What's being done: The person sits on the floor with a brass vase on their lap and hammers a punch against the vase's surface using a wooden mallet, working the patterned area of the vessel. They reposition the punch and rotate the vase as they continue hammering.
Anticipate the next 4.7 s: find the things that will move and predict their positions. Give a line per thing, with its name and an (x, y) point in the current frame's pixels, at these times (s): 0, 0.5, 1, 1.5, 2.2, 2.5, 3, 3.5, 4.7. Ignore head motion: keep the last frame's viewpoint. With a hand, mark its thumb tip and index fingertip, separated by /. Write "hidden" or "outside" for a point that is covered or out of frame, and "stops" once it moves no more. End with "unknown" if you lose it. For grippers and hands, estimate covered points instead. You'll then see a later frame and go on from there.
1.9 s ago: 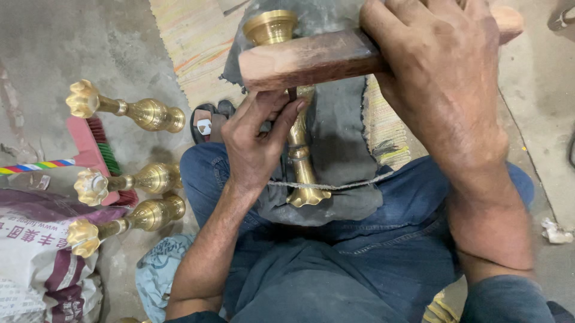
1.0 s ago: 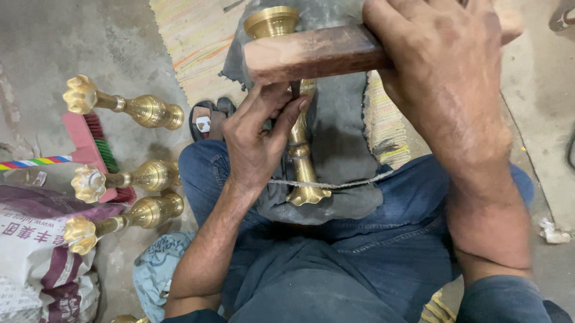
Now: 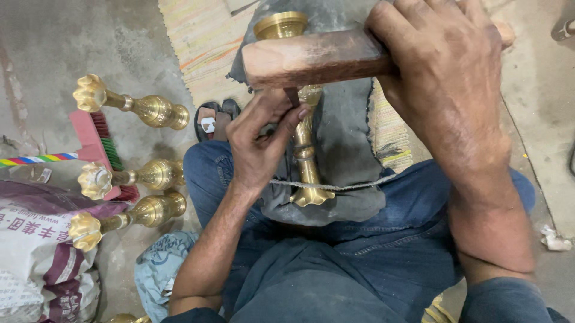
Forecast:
wooden block mallet: (370, 52) (375, 51) (373, 58) (375, 34) (383, 30) (369, 40) (379, 58) (376, 56) (382, 34)
left hand: (302, 112)/(292, 93) (308, 114)/(298, 97) (304, 111)/(293, 90) (307, 112)/(295, 82) (308, 111)/(296, 81) (306, 110)/(294, 82) (306, 111)/(294, 82) (303, 113)/(297, 97) (302, 114)/(292, 83)
right hand: (397, 67)/(392, 49) (396, 47)/(400, 24) (398, 70)/(397, 46) (381, 61)/(382, 35) (391, 62)/(388, 27) (385, 62)/(386, 28) (388, 59)/(389, 39) (389, 53)/(380, 38) (388, 60)/(390, 46)

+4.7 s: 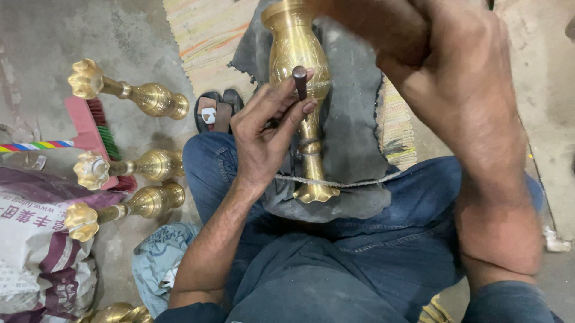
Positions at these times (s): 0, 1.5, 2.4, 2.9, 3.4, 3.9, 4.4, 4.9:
wooden block mallet: (395, 25) (390, 52) (381, 28) (378, 57) (391, 51) (379, 38) (380, 62) (299, 35)
dark metal punch: (301, 83) (299, 88) (297, 87) (298, 96) (296, 95) (294, 92) (280, 84) (266, 77)
left hand: (307, 108)/(297, 75) (304, 106)/(295, 81) (300, 108)/(298, 80) (300, 105)/(299, 86) (301, 109)/(299, 87) (300, 111)/(300, 85) (297, 114)/(299, 100) (268, 89)/(263, 74)
right hand: (399, 53)/(403, 38) (387, 54)/(398, 34) (383, 63)/(385, 16) (405, 62)/(400, 44) (403, 46)/(400, 30) (410, 54)/(402, 37) (406, 70)/(400, 48) (304, 104)/(320, 2)

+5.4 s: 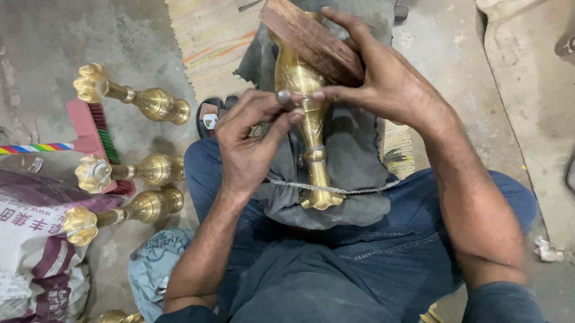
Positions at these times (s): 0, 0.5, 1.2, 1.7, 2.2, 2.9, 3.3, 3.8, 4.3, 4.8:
wooden block mallet: (314, 43) (380, 45) (403, 60) (397, 58) (390, 44) (453, 26) (442, 29) (398, 34) (386, 63) (397, 63)
dark metal punch: (287, 100) (315, 90) (316, 93) (318, 91) (314, 87) (312, 88) (311, 88) (309, 91) (308, 97) (308, 98)
left hand: (298, 113)/(294, 93) (319, 113)/(316, 83) (317, 112)/(310, 86) (320, 111)/(311, 84) (312, 110)/(309, 82) (311, 111)/(310, 82) (310, 112)/(307, 84) (311, 111)/(311, 81) (310, 113)/(307, 93) (312, 113)/(312, 91)
right hand: (314, 100)/(326, 9) (394, 60)/(392, 26) (407, 58)/(413, 43) (400, 62)/(410, 46) (407, 65)/(418, 43) (403, 41)/(429, 47) (386, 47)/(411, 33) (402, 55)/(411, 26) (408, 71)/(411, 53) (399, 58)/(401, 40)

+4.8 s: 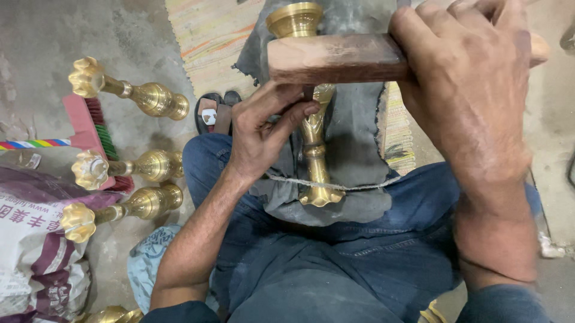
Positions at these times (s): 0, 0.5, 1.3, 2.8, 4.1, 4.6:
wooden block mallet: (400, 57) (391, 49) (400, 56) (402, 55) (371, 39) (381, 52)
dark metal punch: (308, 92) (309, 90) (307, 97) (304, 94) (289, 97) (305, 95)
left hand: (312, 108)/(312, 85) (308, 110)/(310, 79) (308, 109)/(309, 87) (305, 106)/(307, 85) (300, 114)/(295, 85) (313, 117)/(308, 94)
right hand: (401, 51)/(404, 33) (419, 65)/(420, 44) (418, 65)/(408, 35) (421, 56)/(419, 42) (382, 51)/(396, 33) (395, 62)/(392, 42)

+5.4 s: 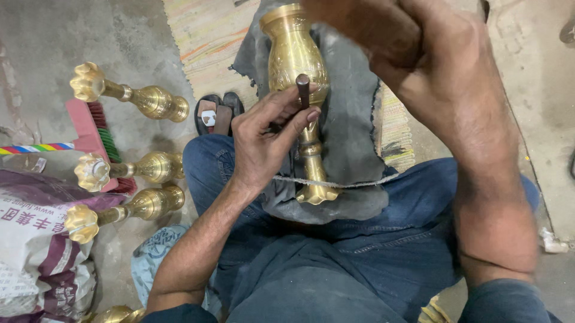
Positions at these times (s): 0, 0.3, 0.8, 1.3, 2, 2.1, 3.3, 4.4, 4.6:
wooden block mallet: (386, 27) (371, 53) (376, 56) (371, 45) (372, 41) (383, 57) (366, 55) (300, 40) (313, 36)
dark metal punch: (304, 92) (303, 90) (304, 96) (305, 91) (304, 92) (305, 99) (303, 97) (261, 66) (275, 69)
left hand: (311, 116)/(305, 88) (310, 115)/(306, 86) (311, 116)/(303, 87) (312, 117)/(308, 83) (310, 118)/(308, 91) (311, 116)/(307, 96) (306, 118)/(308, 90) (267, 78)/(264, 68) (270, 79)/(267, 65)
right hand: (387, 56)/(390, 39) (379, 64)/(389, 42) (382, 58)/(382, 37) (391, 62)/(393, 31) (374, 60)/(382, 32) (384, 52)/(389, 34) (396, 71)/(396, 46) (311, 105)/(322, 6) (320, 104)/(318, 2)

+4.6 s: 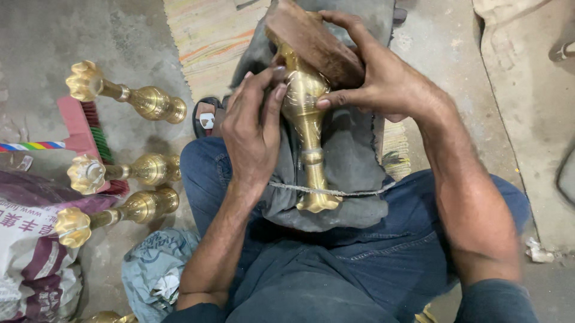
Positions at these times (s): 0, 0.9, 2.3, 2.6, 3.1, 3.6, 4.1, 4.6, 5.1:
wooden block mallet: (316, 45) (359, 30) (393, 41) (373, 55) (381, 69) (385, 59) (394, 42) (376, 61) (395, 62)
dark metal punch: (279, 75) (310, 97) (311, 95) (311, 94) (312, 102) (315, 96) (316, 94) (308, 101) (308, 100)
left hand: (273, 86)/(271, 71) (313, 118)/(314, 90) (311, 120)/(308, 93) (310, 116)/(309, 88) (312, 120)/(309, 99) (314, 118)/(312, 87) (313, 118)/(311, 89) (309, 116)/(305, 100) (310, 117)/(310, 94)
right hand: (321, 111)/(323, 12) (374, 67)/(374, 19) (376, 67)/(398, 44) (382, 73)/(399, 43) (390, 69)/(394, 47) (394, 70)/(405, 50) (368, 70)/(388, 33) (399, 73)/(394, 48) (393, 63)/(403, 40)

